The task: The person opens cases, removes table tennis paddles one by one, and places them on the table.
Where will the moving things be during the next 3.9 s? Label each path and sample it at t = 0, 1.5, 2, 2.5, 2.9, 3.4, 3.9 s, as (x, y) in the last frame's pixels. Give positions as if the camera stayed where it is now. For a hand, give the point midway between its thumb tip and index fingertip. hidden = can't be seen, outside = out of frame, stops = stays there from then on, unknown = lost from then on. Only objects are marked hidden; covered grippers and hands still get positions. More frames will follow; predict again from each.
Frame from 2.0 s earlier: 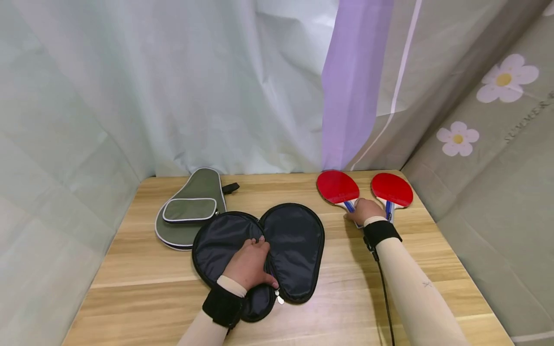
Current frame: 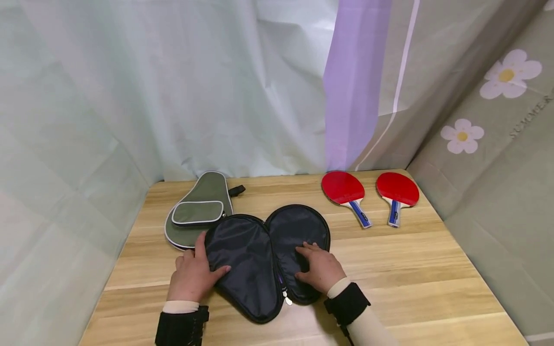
purple paddle case with black lining: (270, 259) (300, 246) (300, 248) (301, 249) (299, 248) (296, 243) (294, 224)
left hand: (206, 250) (288, 250) (289, 259) (289, 260) (286, 260) (289, 279) (287, 259)

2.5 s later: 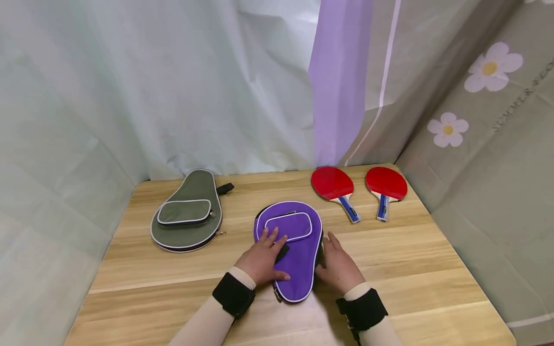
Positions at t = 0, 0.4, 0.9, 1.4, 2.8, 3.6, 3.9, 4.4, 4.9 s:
purple paddle case with black lining: (290, 246) (287, 245) (285, 240) (284, 221) (284, 198) stops
olive green paddle case: (188, 212) (188, 212) (188, 212) (188, 212) (188, 212) (188, 212) (190, 218) (209, 240) (227, 248)
left hand: (278, 258) (275, 257) (279, 277) (277, 257) (244, 242) (209, 219) (210, 226) (226, 244) (241, 257)
right hand: (311, 250) (284, 262) (282, 260) (277, 260) (280, 230) (257, 258) (255, 264) (249, 264) (257, 267)

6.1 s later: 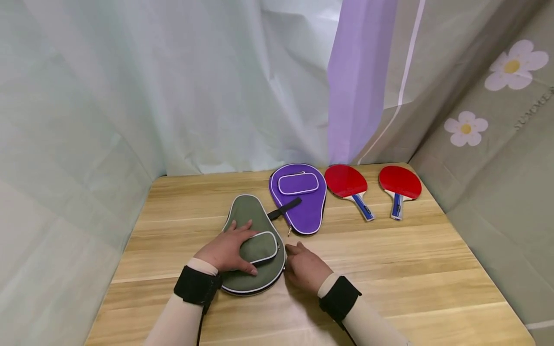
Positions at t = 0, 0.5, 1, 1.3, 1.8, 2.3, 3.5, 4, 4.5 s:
olive green paddle case: (251, 248) (253, 248) (256, 252) (257, 255) (258, 259) (258, 259) (255, 256) (253, 252) (253, 260)
right hand: (275, 269) (274, 273) (282, 283) (287, 290) (290, 294) (290, 292) (295, 284) (290, 282) (293, 277)

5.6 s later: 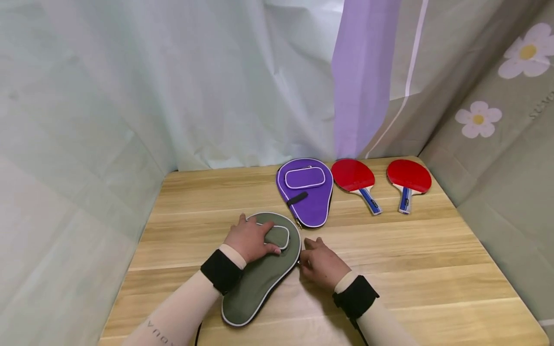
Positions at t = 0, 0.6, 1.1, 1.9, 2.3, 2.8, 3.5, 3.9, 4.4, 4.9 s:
left hand: (267, 239) (265, 234) (278, 247) (270, 231) (249, 235) (244, 234) (277, 238) (290, 246) (287, 242) (287, 239)
right hand: (294, 267) (294, 269) (293, 266) (296, 266) (292, 261) (291, 257) (289, 254) (290, 254) (289, 257) (286, 258)

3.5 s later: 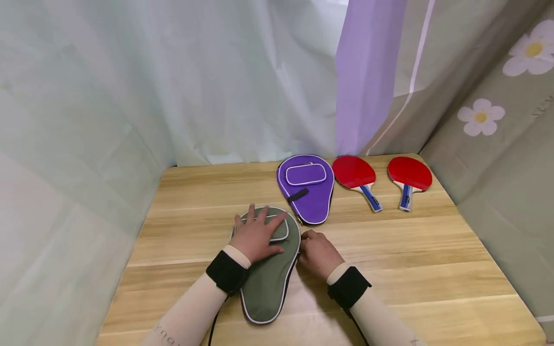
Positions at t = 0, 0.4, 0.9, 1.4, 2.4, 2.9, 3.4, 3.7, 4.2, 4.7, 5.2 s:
olive green paddle case: (265, 259) (266, 259) (266, 259) (265, 257) (264, 249) (266, 246) stops
left hand: (278, 235) (291, 243) (288, 239) (288, 236) (281, 235) (274, 254) (273, 254) (273, 254) (274, 254) (274, 255) (279, 257)
right hand: (289, 252) (291, 251) (290, 254) (287, 255) (284, 274) (285, 278) (285, 283) (281, 302) (271, 317) (259, 316) (255, 315)

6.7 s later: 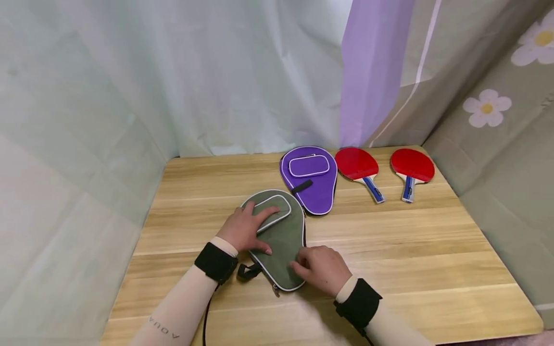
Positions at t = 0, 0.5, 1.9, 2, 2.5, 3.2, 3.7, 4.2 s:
olive green paddle case: (274, 235) (278, 240) (273, 240) (272, 239) (262, 241) (244, 248) stops
left hand: (266, 232) (267, 234) (288, 246) (286, 244) (260, 236) (226, 253) (228, 255) (249, 243)
right hand: (288, 271) (296, 256) (293, 256) (293, 257) (294, 260) (292, 262) (291, 261) (287, 260)

